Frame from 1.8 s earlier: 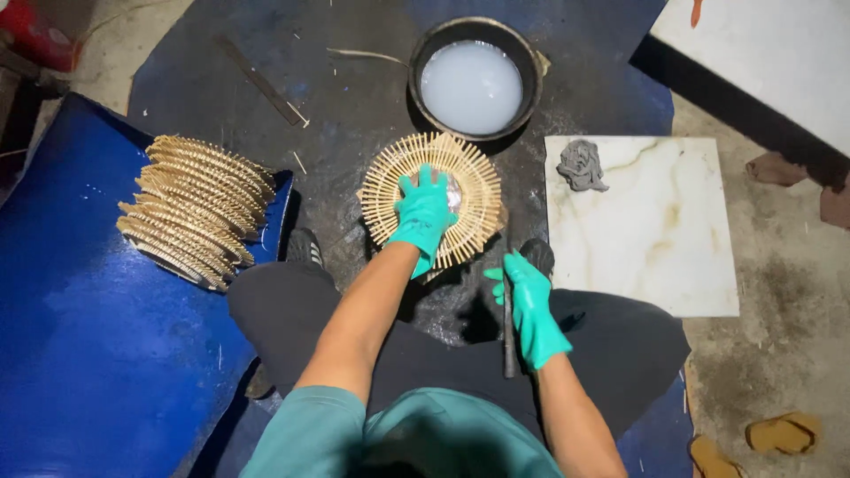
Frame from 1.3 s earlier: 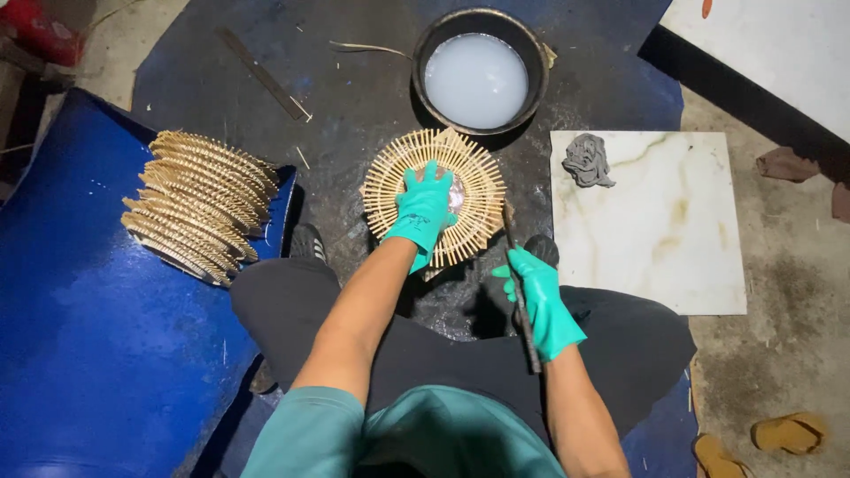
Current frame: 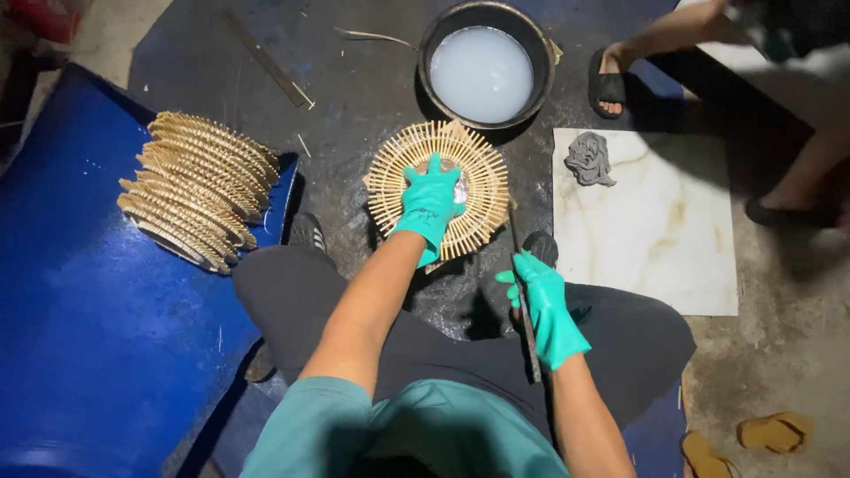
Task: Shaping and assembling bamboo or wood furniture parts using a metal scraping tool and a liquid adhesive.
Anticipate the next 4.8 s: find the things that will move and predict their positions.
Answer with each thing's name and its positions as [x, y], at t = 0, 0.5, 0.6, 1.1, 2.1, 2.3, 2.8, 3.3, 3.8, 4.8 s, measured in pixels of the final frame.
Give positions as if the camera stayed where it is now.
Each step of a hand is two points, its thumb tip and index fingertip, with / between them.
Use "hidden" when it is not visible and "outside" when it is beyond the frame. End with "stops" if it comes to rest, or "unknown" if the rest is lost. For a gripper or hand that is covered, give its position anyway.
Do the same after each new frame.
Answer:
long dark metal scraping tool: [523, 293] [519, 300] [516, 298] [516, 290] [524, 298] [521, 293] [501, 293] [514, 291] [514, 287] [518, 282]
left hand: [458, 216]/[461, 176] [458, 213]/[457, 172] [458, 213]/[457, 172] [458, 216]/[449, 165] [458, 215]/[450, 170] [459, 215]/[449, 170] [459, 213]/[450, 167] [459, 213]/[451, 167] [458, 215]/[438, 167] [450, 220]/[442, 167]

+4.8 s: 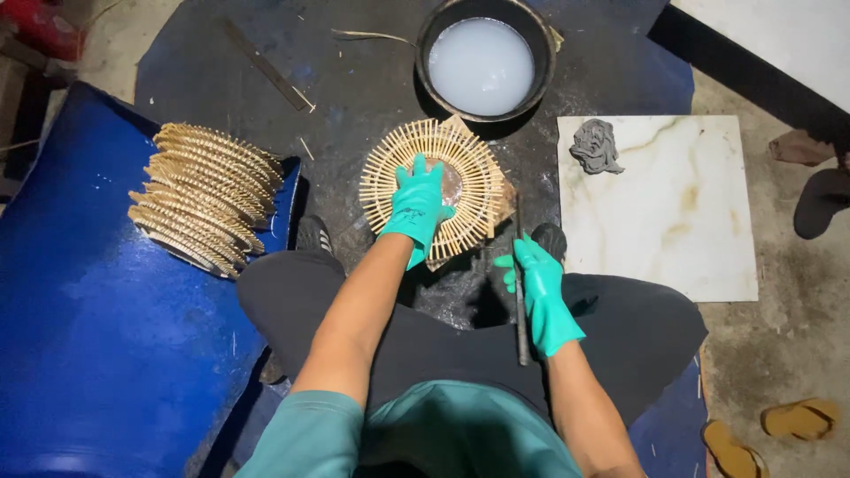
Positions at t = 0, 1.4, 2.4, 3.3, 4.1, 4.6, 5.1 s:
left hand: [450, 217]/[441, 164] [439, 221]/[450, 173] [419, 221]/[448, 185] [447, 213]/[441, 165] [459, 204]/[437, 160] [446, 207]/[437, 159] [448, 212]/[435, 158]

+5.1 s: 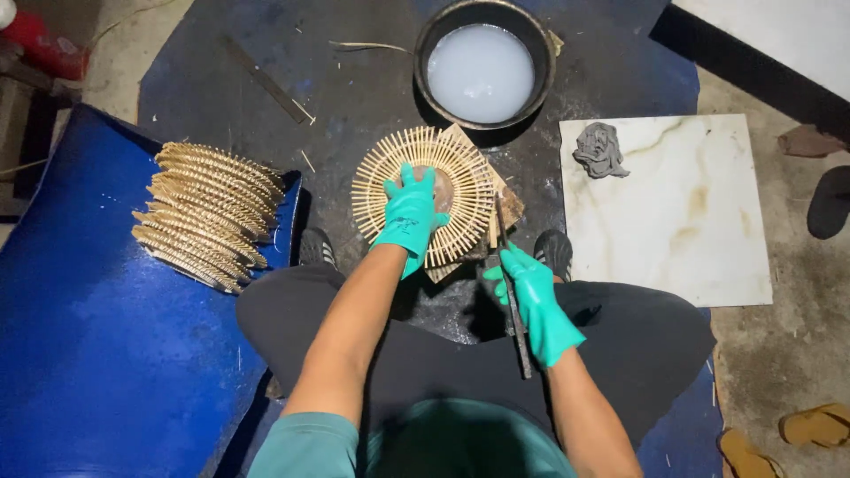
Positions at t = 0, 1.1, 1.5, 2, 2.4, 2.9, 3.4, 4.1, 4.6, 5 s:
round bamboo spoked frame with wooden hub: [422, 197] [425, 197] [424, 195] [429, 193] [431, 194] [429, 191] [432, 190] [433, 190] [433, 187] [441, 185]
left hand: [447, 225]/[432, 171] [437, 231]/[440, 178] [447, 224]/[443, 177] [445, 225]/[449, 182] [440, 225]/[430, 174] [444, 216]/[420, 168] [443, 216]/[423, 167] [443, 213]/[436, 167] [440, 214]/[438, 165] [440, 210]/[420, 178]

